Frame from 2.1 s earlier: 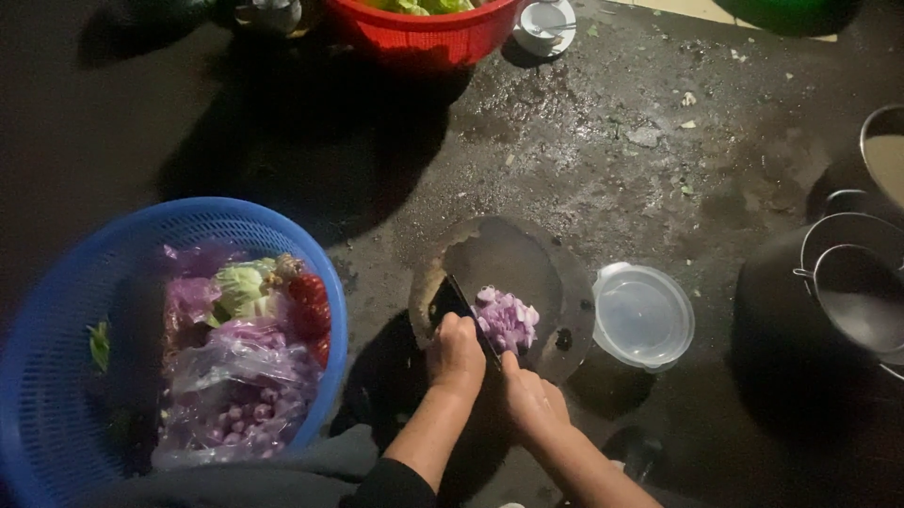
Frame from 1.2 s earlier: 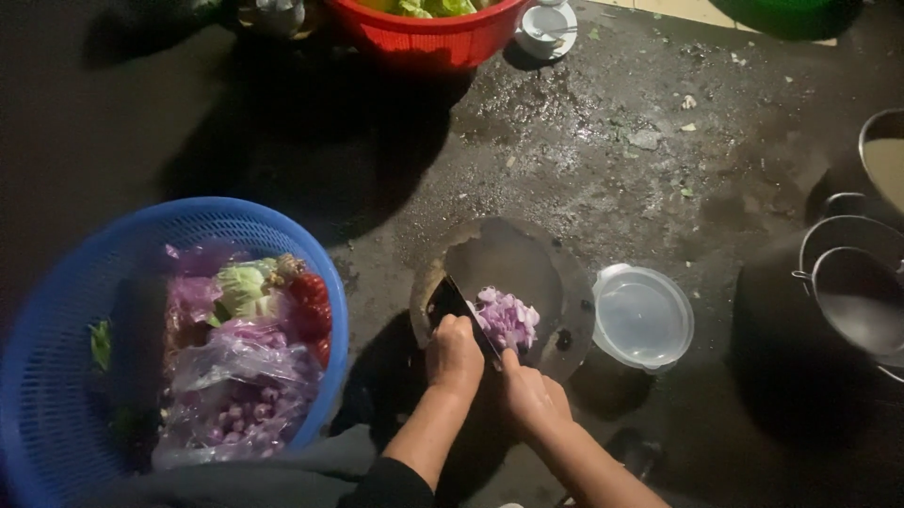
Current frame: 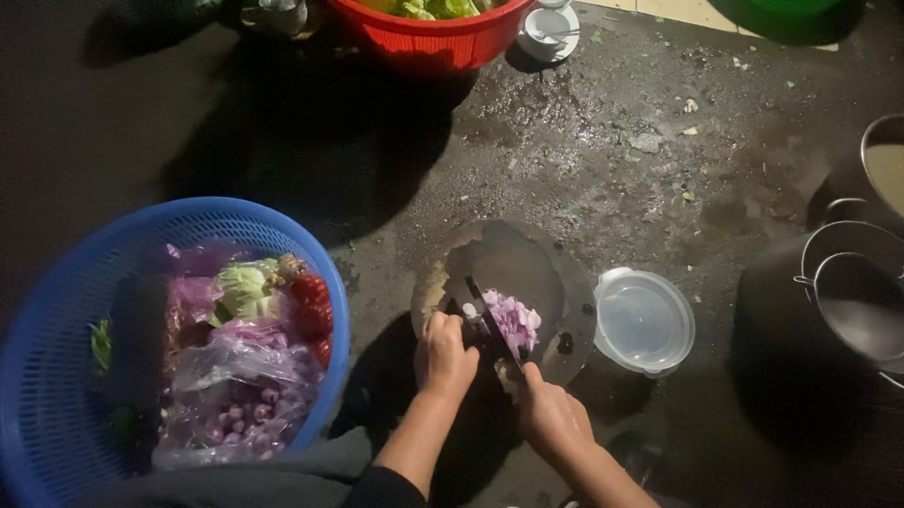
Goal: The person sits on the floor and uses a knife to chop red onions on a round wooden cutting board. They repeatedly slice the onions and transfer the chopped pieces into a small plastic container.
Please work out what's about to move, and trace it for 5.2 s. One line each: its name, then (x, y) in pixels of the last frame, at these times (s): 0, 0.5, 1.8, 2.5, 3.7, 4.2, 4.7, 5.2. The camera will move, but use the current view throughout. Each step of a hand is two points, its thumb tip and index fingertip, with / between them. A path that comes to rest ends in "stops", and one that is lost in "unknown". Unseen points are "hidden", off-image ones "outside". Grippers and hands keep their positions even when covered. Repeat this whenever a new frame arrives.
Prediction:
right hand: (527, 402)/(531, 397) (531, 409)/(528, 408) (523, 406)/(518, 398) (515, 402)/(512, 393) (518, 409)/(517, 404) (512, 392)/(509, 404) (512, 414)/(514, 403) (522, 407)/(516, 405)

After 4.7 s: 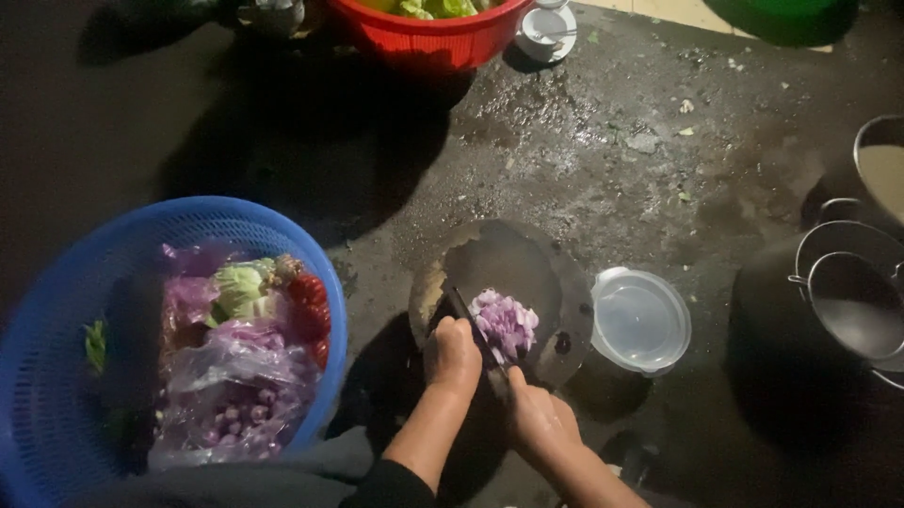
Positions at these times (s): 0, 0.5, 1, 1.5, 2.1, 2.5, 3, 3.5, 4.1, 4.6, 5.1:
dark cleaver knife: (479, 330) (483, 332) (479, 331) (477, 328) (481, 333) (481, 335) (485, 342) (482, 343) (493, 344) (512, 344) (494, 332)
left hand: (456, 345)/(464, 340) (457, 346)/(466, 340) (464, 346)/(466, 338) (459, 344)/(466, 339) (457, 345)/(465, 338) (455, 342)/(465, 339) (454, 345)/(462, 339) (457, 344)/(465, 341) (454, 339)/(461, 326) (467, 341)/(478, 330) (527, 370)/(509, 332)
right hand: (512, 412)/(514, 401) (523, 405)/(516, 403) (511, 407)/(513, 401) (510, 390)/(511, 401) (523, 410)/(513, 398) (511, 410)/(509, 399) (523, 417)/(520, 409) (522, 421)/(517, 408) (530, 407)/(531, 412) (537, 392)/(550, 392) (537, 399)/(542, 384)

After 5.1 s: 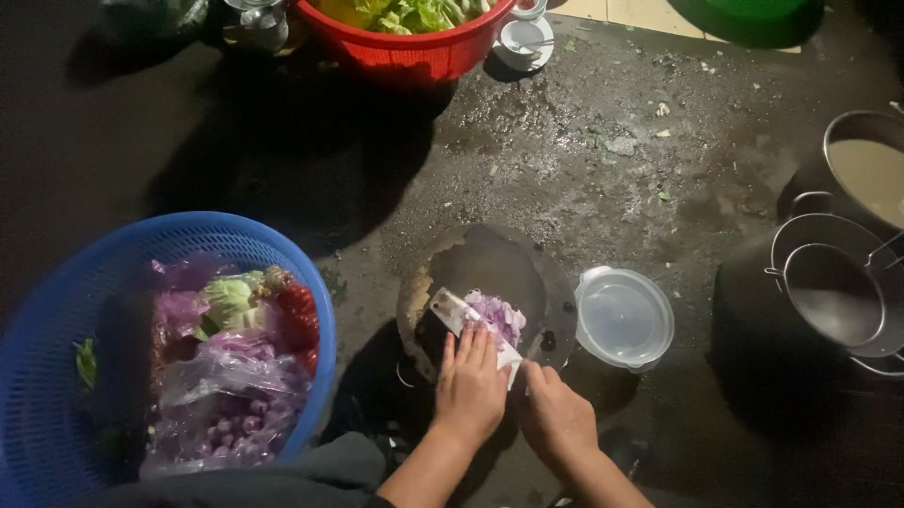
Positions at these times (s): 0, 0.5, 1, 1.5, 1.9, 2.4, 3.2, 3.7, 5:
dark cleaver knife: (477, 332) (481, 359) (563, 344) (516, 334) (520, 332) (638, 326) (643, 333) (657, 325) (667, 324)
pile of chopped red onion: (496, 317) (496, 317) (493, 323) (493, 312) (498, 303) (625, 295) (602, 302) (607, 307) (604, 317)
left hand: (510, 368)/(492, 332) (479, 305)/(482, 301) (496, 344)/(450, 301) (508, 337)/(482, 296) (512, 326)/(487, 293) (629, 314)/(624, 284) (619, 330)/(643, 292) (606, 338)/(652, 307) (631, 326)/(629, 324)
right hand: (521, 396)/(525, 381) (522, 411)/(512, 376) (587, 407)/(586, 409) (540, 395)/(535, 389) (547, 387)/(542, 384) (650, 390)/(645, 391) (657, 387)/(655, 382) (666, 385)/(664, 384) (681, 387)/(682, 397)

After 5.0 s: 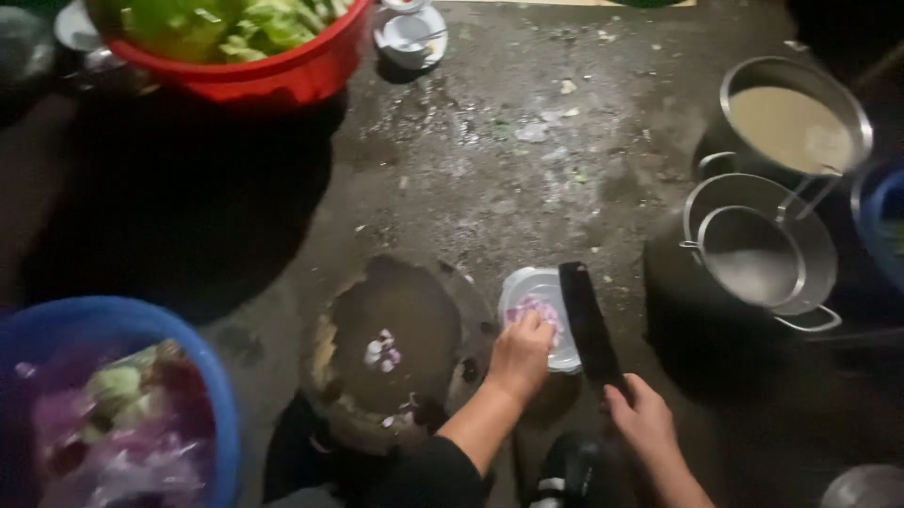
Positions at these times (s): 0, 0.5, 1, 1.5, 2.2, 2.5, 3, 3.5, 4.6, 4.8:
dark cleaver knife: (588, 323) (481, 356) (437, 380) (449, 399) (428, 398) (406, 411) (400, 415) (459, 376) (574, 355) (585, 348)
small bunch of onion slices: (383, 351) (392, 352) (394, 378) (400, 391) (379, 386) (364, 394) (360, 395) (423, 346) (545, 302) (551, 324)
left hand: (548, 338)/(546, 335) (381, 337)/(390, 340) (357, 405)/(356, 388) (416, 456)/(345, 432) (382, 408)/(323, 391) (391, 409)/(333, 387) (392, 407)/(335, 386) (457, 371)/(405, 335) (583, 333)/(546, 299) (571, 337)/(527, 304)
right hand: (609, 389)/(612, 398) (524, 416)/(543, 427) (486, 421)/(482, 418) (494, 447)/(499, 455) (467, 450)/(466, 465) (444, 460)/(457, 472) (436, 466)/(441, 479) (492, 438)/(507, 452) (596, 417)/(594, 418) (608, 411)/(608, 418)

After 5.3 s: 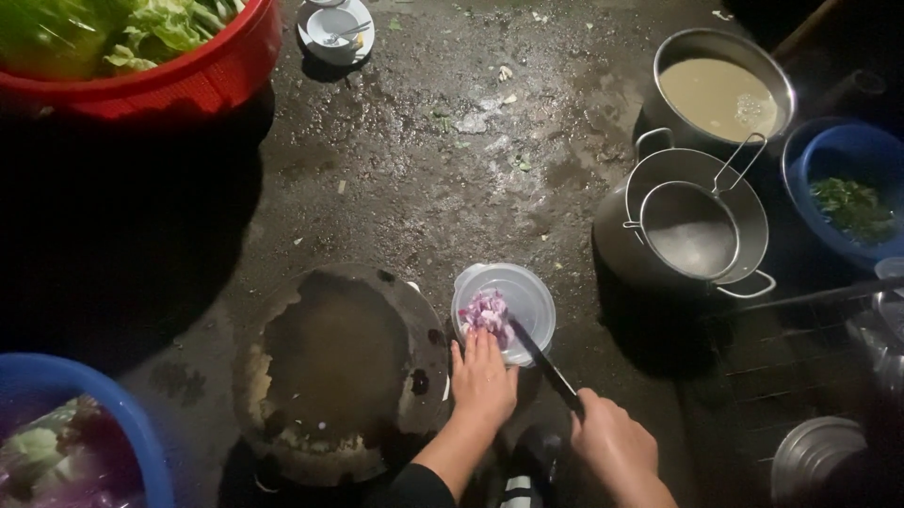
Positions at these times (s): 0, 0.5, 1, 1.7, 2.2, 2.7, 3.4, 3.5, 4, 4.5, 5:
dark cleaver knife: (538, 356) (535, 349) (548, 343) (444, 379) (386, 374) (378, 383) (338, 422) (344, 405) (387, 408) (378, 439) (360, 413)
small peeled red onion: hidden hidden hidden hidden hidden hidden hidden outside (344, 410) (353, 406) hidden
left hand: (517, 366)/(490, 333) (500, 380)/(474, 325) (502, 380)/(489, 388) (135, 410)/(150, 400) outside outside outside (144, 505)/(145, 503) (345, 414)/(342, 394) (338, 431)/(348, 430) (346, 417)/(354, 415)
right hand: (574, 412)/(579, 422) (568, 408)/(572, 406) (584, 406)/(586, 409) (540, 455)/(493, 398) (465, 433)/(438, 385) (458, 451)/(431, 397) (389, 478)/(390, 448) (395, 474)/(396, 443) (433, 485)/(432, 436) outside/(422, 465) (411, 507)/(416, 485)

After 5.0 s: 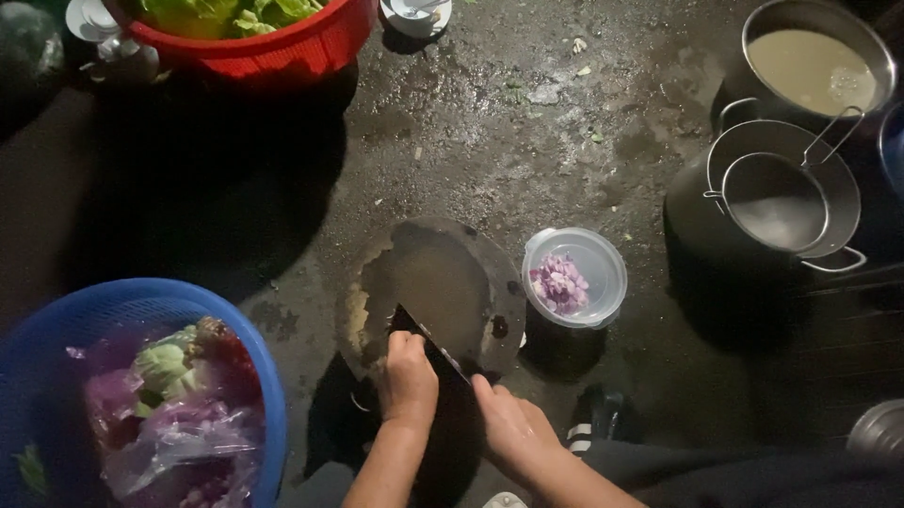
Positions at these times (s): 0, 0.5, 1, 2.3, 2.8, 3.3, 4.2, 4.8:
small peeled red onion: hidden hidden hidden (418, 340) (418, 338) (421, 334) (430, 326) (429, 327)
right hand: (477, 425)/(481, 407) (487, 423)/(478, 403) (468, 417)/(476, 413) (485, 421)/(476, 414) (487, 423)/(477, 410) (479, 410)/(477, 412) (488, 406)/(483, 402) (472, 405)/(477, 392)

